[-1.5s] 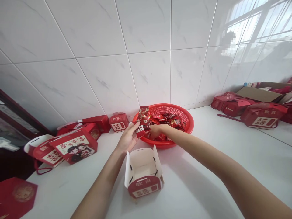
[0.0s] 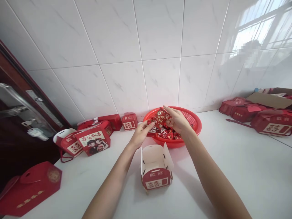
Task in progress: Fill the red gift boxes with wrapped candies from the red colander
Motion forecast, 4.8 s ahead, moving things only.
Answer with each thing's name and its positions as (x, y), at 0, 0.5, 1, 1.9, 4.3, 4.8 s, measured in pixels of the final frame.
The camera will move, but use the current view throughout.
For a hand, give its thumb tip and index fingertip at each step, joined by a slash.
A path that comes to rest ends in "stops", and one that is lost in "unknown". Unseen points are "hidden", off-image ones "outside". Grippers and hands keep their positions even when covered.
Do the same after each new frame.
red gift box with rope handles: (156, 169) (156, 169) (159, 177) (162, 171) hidden hidden
dark red patterned candy packet: (160, 118) (161, 141) (157, 161) hidden (154, 176) (154, 176)
red candy packet with white label: (152, 128) (139, 144) outside hidden hidden hidden
small bright red wrapped candy: (167, 117) (161, 133) (153, 153) (155, 150) (159, 156) (158, 162)
left hand: (156, 122)/(158, 122) (145, 141)/(142, 148) outside unknown
right hand: (161, 107)/(165, 113) (160, 132)/(167, 134) (160, 154)/(162, 156) (159, 153)/(162, 155) (166, 159)/(166, 162) (164, 165)/(156, 167)

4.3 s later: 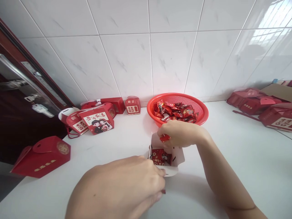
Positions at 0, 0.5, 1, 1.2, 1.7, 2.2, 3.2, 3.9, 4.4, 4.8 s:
red candy packet with white label: hidden hidden (165, 175) (155, 127) (153, 125) (154, 122) (167, 159) (162, 163) (164, 162) (164, 162)
small bright red wrapped candy: (165, 138) (164, 143) (167, 150) stops
right hand: (169, 143)/(169, 145) (167, 147)/(159, 149) (165, 137)/(165, 141) (162, 121)/(166, 130) (159, 123)/(166, 126) (158, 122)/(164, 124) (169, 149)/(165, 155) (163, 160)/(156, 165) (168, 146)/(162, 145) (178, 140)/(174, 141)

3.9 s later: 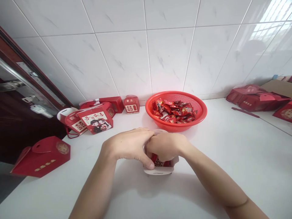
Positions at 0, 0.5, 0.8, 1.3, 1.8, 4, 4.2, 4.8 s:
left hand: (153, 169)/(160, 146) (155, 167)/(156, 142) (154, 163)/(153, 137) (157, 151)/(155, 148) (161, 161)/(155, 151) (140, 156)/(147, 130) (158, 185)/(160, 140) (158, 160)/(155, 142)
right hand: (161, 158)/(154, 163) (165, 145)/(160, 144) (175, 139)/(171, 139) (171, 148)/(163, 152) (170, 144)/(163, 147) (162, 139)/(163, 139) (161, 150)/(165, 142) (168, 150)/(162, 146)

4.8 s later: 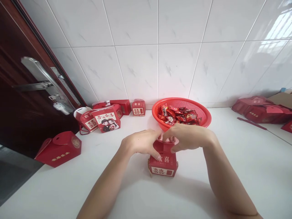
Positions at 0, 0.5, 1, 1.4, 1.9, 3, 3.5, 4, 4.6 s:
left hand: (163, 160)/(160, 144) (162, 161)/(160, 149) (160, 162)/(161, 148) (162, 163)/(158, 146) (161, 152)/(159, 147) (163, 168)/(165, 146) (163, 169)/(164, 146) (148, 148)/(148, 146) (147, 140)/(149, 137)
right hand: (173, 151)/(167, 148) (172, 151)/(168, 152) (170, 152)/(167, 152) (166, 154)/(162, 149) (169, 168)/(166, 154) (177, 145)/(174, 141) (173, 156)/(169, 150) stops

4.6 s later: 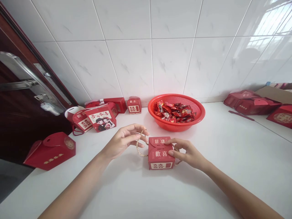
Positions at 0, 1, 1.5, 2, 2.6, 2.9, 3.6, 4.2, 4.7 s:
red gift box with rope handles: (161, 154) (161, 154) (162, 154) (161, 154) (165, 153) (170, 153) (154, 159) (160, 144) (160, 151)
left hand: (144, 135)/(145, 132) (155, 143)/(154, 143) (158, 148)/(159, 145) (159, 148)/(159, 146) (144, 137)/(146, 134) (146, 142)/(150, 135) (139, 152)/(150, 122) (160, 153)/(151, 125) (161, 156)/(159, 135)
right hand: (168, 151)/(164, 146) (173, 144)/(165, 143) (178, 151)/(169, 140) (176, 148)/(168, 140) (194, 140)/(188, 127) (188, 133)/(183, 120) (154, 131)/(148, 120) (157, 124)/(154, 119) (158, 137)/(154, 129)

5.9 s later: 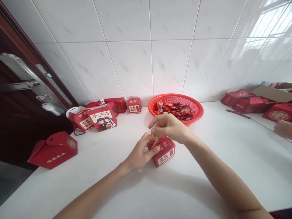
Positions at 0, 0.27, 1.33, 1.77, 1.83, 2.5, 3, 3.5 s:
red gift box with rope handles: (162, 151) (162, 150) (220, 119) (218, 122) (217, 122) (213, 122) (221, 120) hidden
left hand: (161, 144)/(163, 139) (161, 147)/(161, 135) (156, 145)/(154, 148) (157, 146)/(155, 149) (157, 146)/(155, 149) (157, 147)/(156, 149) stops
right hand: (153, 132)/(151, 130) (155, 130)/(153, 128) (223, 98)/(222, 96) (222, 103)/(219, 98) (221, 103)/(219, 99) (216, 110)/(213, 105) (231, 106)/(230, 101) unknown

